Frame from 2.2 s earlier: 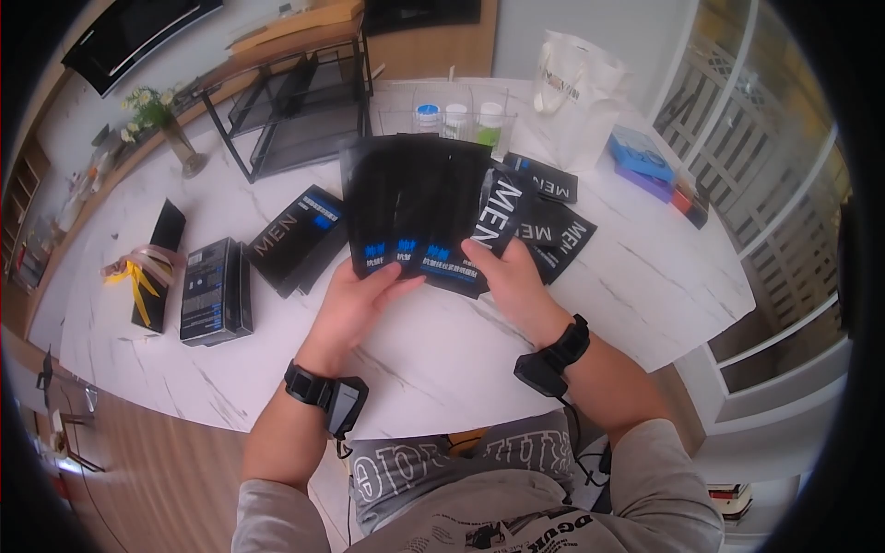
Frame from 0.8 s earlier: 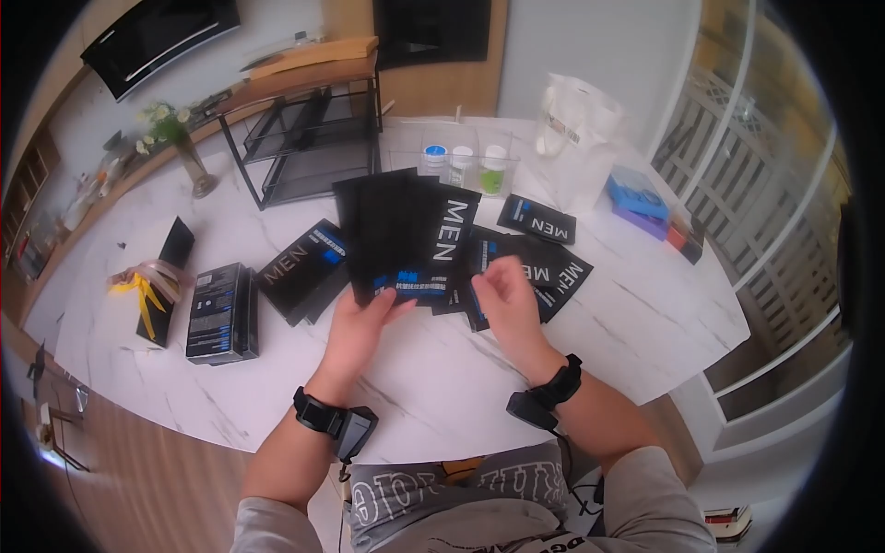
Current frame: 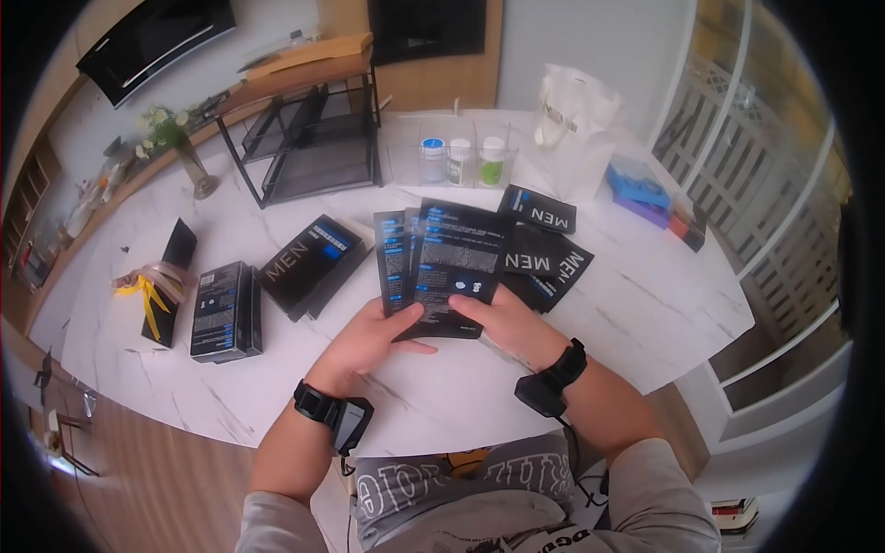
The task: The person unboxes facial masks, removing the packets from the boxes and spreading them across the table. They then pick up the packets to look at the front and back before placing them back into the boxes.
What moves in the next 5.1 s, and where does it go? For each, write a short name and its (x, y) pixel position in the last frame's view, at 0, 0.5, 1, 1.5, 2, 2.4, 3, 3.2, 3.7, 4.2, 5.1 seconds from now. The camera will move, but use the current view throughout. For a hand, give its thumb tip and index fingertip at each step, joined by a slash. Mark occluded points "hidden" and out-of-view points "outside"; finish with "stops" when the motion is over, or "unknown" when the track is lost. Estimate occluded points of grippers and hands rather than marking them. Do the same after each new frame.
left hand: (416, 304)/(433, 295) (411, 297)/(424, 287) stops
right hand: (455, 297)/(437, 283) (460, 284)/(451, 264) (462, 281)/(451, 270) (463, 281)/(453, 264) (460, 284)/(452, 264) (460, 283)/(451, 262) (461, 280)/(454, 264) (460, 282)/(454, 265) (459, 282)/(453, 270) stops

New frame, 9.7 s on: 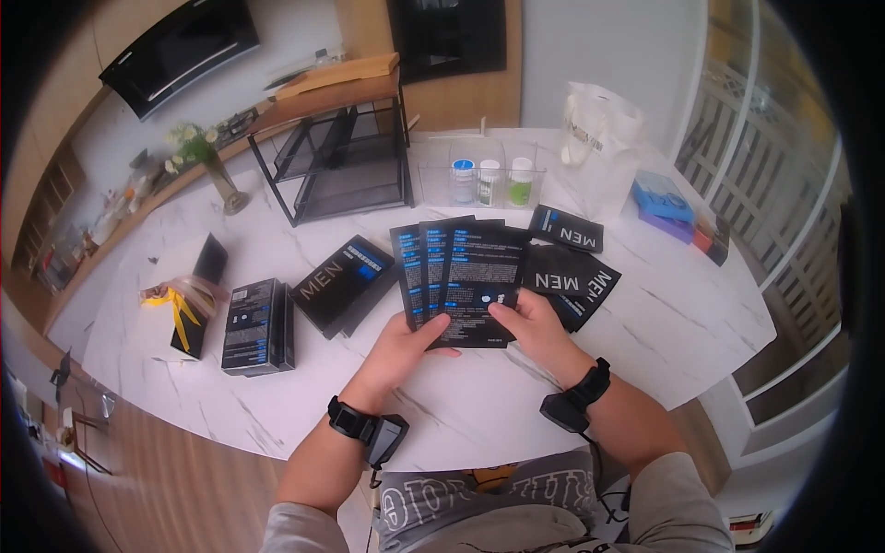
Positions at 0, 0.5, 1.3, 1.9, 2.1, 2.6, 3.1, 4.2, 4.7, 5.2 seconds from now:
bunch of black MEN mask packets: (459, 279) (461, 277) (458, 277) (456, 279) (456, 279) (456, 279) (457, 280) (487, 274) (474, 298) (474, 311)
left hand: (445, 316)/(456, 308) (444, 319)/(454, 307) (440, 313)/(449, 304) (441, 315)/(452, 306) (442, 315)/(451, 306) (443, 316)/(452, 306) (442, 316)/(453, 307) (476, 365)/(479, 301) (447, 326)/(454, 316) (446, 324)/(449, 312)

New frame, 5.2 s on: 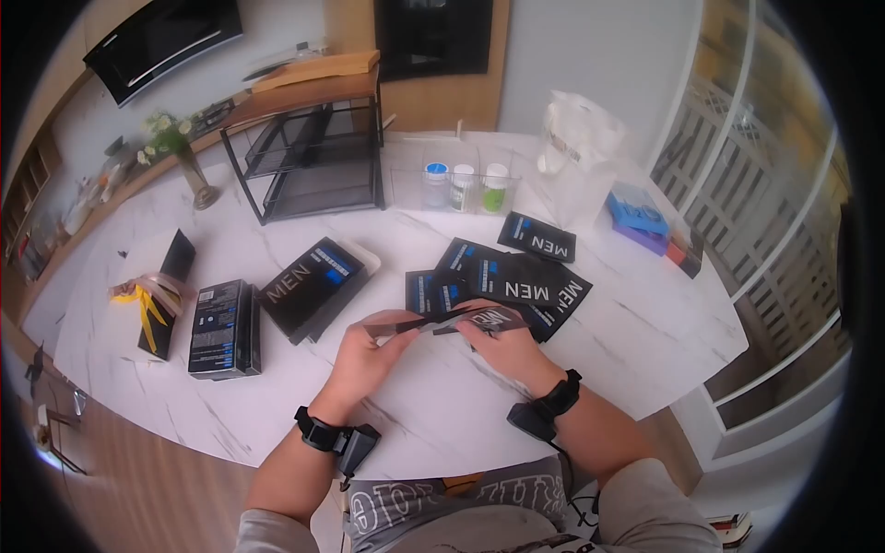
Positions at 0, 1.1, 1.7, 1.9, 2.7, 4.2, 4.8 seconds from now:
bunch of black MEN mask packets: (442, 321) (438, 320) (434, 338) (430, 343) (440, 305) (437, 326) (433, 329)
left hand: (414, 334)/(417, 322) (406, 332)/(412, 318) (408, 339)/(423, 315) (413, 342)/(423, 315) (407, 332)/(418, 321) (364, 293)/(413, 309) (361, 292)/(412, 309)
right hand: (460, 328)/(458, 315) (466, 322)/(458, 311) (471, 332)/(449, 313) (473, 340)/(449, 317) (464, 326)/(456, 306) (492, 295)/(457, 305) (492, 293)/(458, 303)

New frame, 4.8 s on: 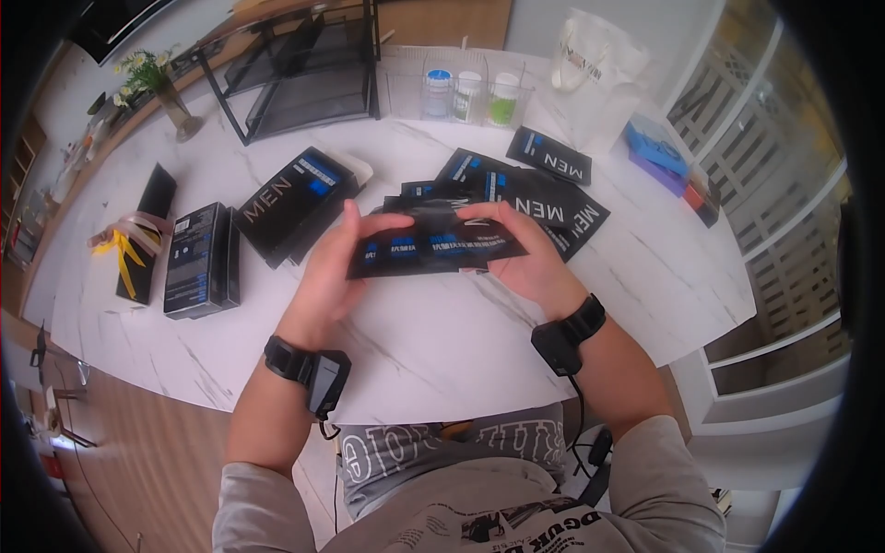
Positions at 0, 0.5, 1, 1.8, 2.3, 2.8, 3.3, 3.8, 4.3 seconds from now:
bunch of black MEN mask packets: (433, 243) (432, 241) (433, 240) (434, 240) (436, 238) (438, 206) (436, 231) stops
left hand: (344, 197)/(407, 220) (342, 196)/(407, 220) (341, 199)/(408, 221) (348, 198)/(411, 221) (352, 202)/(412, 224) (391, 234)/(411, 248) (412, 254)/(394, 199) (415, 266)/(405, 206) (421, 273)/(412, 211)
right hand: (506, 203)/(463, 214) (509, 201)/(464, 215) (512, 198)/(466, 216) (498, 204)/(463, 220) (491, 214)/(463, 222) (470, 235)/(496, 166) (454, 245)/(452, 217) (452, 251)/(449, 221) (454, 251)/(456, 218)

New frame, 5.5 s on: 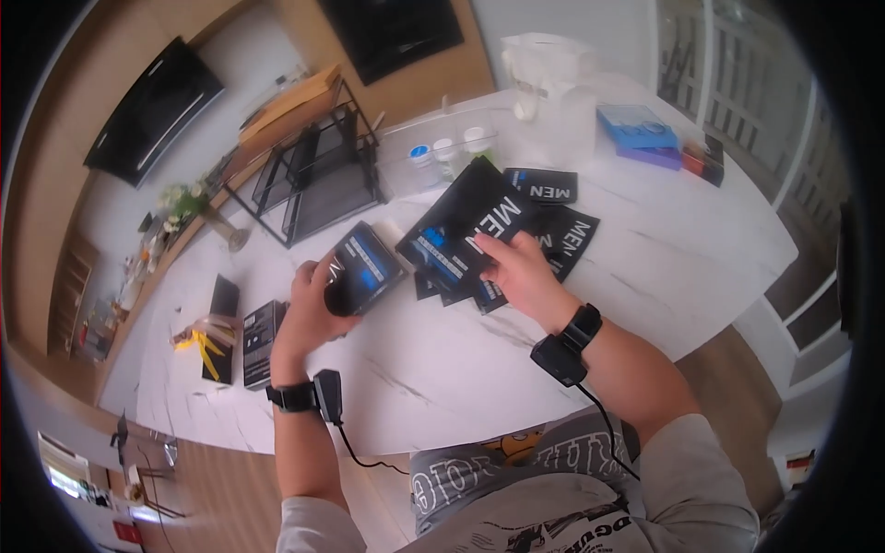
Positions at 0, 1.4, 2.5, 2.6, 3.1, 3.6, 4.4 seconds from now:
black MEN mask box: (351, 272) (406, 284) (409, 285) (411, 283) (415, 287) (421, 282) (424, 286)
left hand: (354, 322)/(331, 253) (404, 335)/(379, 264) (410, 335)/(387, 265) (410, 335)/(386, 266) (412, 338)/(390, 266) (421, 338)/(390, 260) (419, 340)/(394, 264)
right hand: (481, 237)/(473, 233) (486, 232)/(481, 230) (457, 274)/(455, 270) (461, 269)/(460, 267) (456, 274)/(460, 274) (467, 256)/(450, 225) (455, 267)/(446, 234)

